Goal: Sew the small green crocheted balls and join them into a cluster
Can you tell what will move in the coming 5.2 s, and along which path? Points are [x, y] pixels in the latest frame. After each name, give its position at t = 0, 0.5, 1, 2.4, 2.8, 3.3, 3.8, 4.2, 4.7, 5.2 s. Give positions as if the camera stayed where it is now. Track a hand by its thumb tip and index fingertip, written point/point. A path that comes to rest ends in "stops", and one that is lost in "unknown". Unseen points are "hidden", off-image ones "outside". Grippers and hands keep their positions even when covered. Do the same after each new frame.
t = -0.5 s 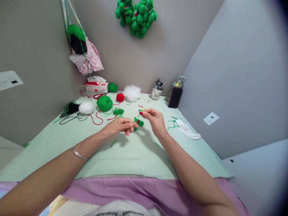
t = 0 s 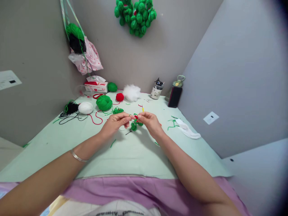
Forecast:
left hand: [132, 118]/[134, 120] [131, 118]/[134, 117] [129, 120]/[134, 118] [129, 121]/[133, 120] [129, 121]/[132, 120] [130, 122]/[133, 119] [127, 127]/[134, 122] [125, 128]/[134, 122] [125, 128]/[133, 123] [128, 122]/[129, 123]
right hand: [138, 116]/[138, 117] [141, 114]/[141, 114] [132, 120]/[131, 123] [132, 122]/[130, 126] stops

